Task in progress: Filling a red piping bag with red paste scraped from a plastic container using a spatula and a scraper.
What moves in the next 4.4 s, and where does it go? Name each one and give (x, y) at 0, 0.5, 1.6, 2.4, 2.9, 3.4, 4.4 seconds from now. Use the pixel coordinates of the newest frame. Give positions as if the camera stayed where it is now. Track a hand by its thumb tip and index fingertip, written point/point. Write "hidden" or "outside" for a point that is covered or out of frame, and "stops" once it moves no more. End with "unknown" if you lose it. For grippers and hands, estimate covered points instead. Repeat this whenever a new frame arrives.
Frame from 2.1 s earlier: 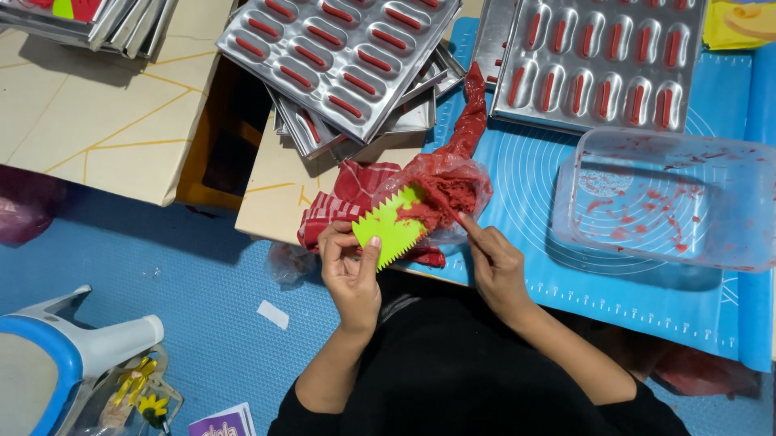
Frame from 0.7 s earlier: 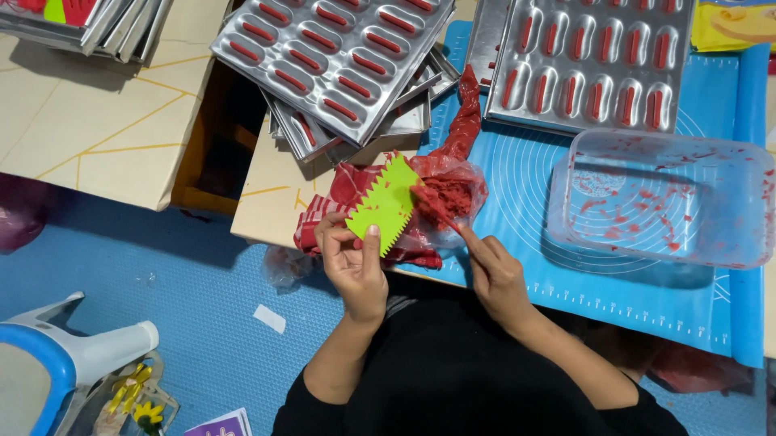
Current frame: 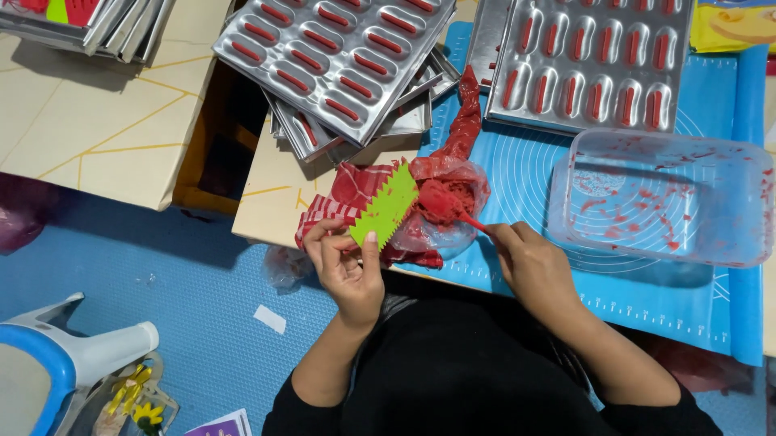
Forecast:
lime green serrated scraper: (386, 208) (576, 197) (630, 207) stops
red spatula: (470, 220) (554, 225) (554, 225) (512, 209) (502, 218) (503, 217) (488, 212)
piping bag with red paste: (449, 179) (449, 179) (449, 179) (463, 174) (462, 174) (464, 175) (453, 178)
clear plastic container: (661, 199) (677, 194) hidden (705, 196) stops
left hand: (369, 231)/(358, 245) (550, 193)/(548, 183) (383, 185)/(368, 154) (440, 205)/(441, 212) (445, 225)/(433, 206) (459, 235)/(471, 221) (391, 200)/(411, 226)
right hand: (498, 240)/(490, 232) outside unknown

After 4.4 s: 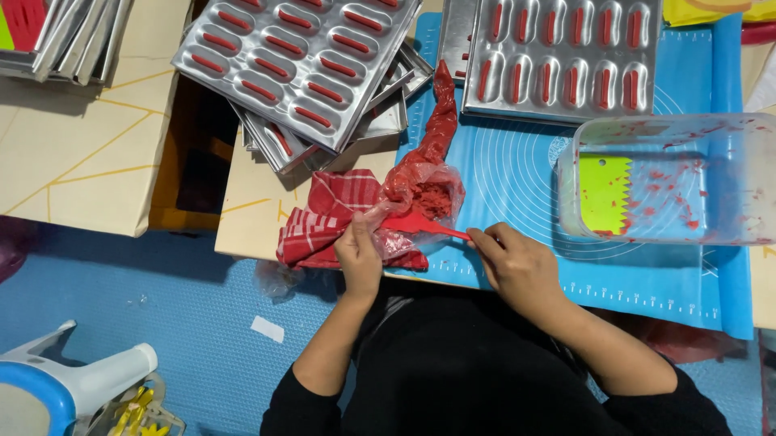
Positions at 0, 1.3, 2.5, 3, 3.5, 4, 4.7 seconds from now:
red spatula: (449, 231) (467, 225) (462, 223) (467, 223) (463, 215) (470, 217) (462, 221)
piping bag with red paste: (423, 182) (433, 176) (429, 176) (428, 185) (424, 183) (437, 176) (438, 174)
left hand: (363, 210)/(388, 233) (449, 227)/(445, 222) (387, 205)/(394, 215) (375, 225)/(387, 243) (349, 217)/(357, 223) (430, 213)/(397, 153) (425, 189)/(420, 177)
right hand: (474, 237)/(472, 233) (472, 226)/(471, 227) (476, 233)/(470, 231) (486, 233)/(487, 229) (478, 217)/(478, 214) (483, 220)/(485, 215) (475, 226)/(474, 220)

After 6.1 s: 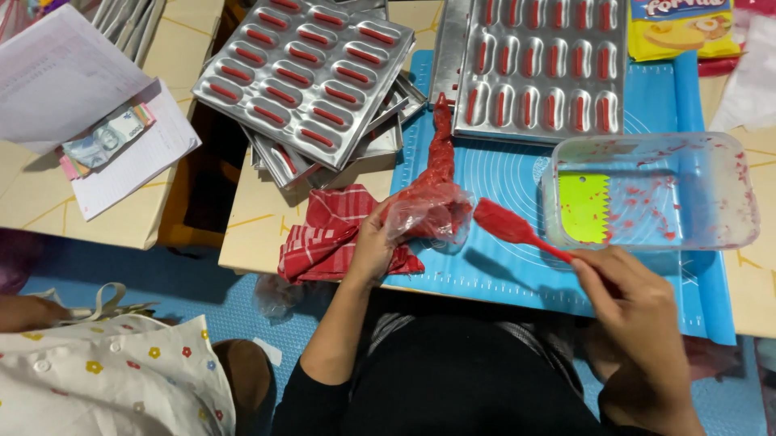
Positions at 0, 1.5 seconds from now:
red spatula: (543, 246) (697, 221)
piping bag with red paste: (432, 201) (412, 219)
left hand: (406, 214)/(408, 193) (358, 209)/(357, 199)
right hand: (576, 268)/(574, 252) (465, 221)/(460, 227)

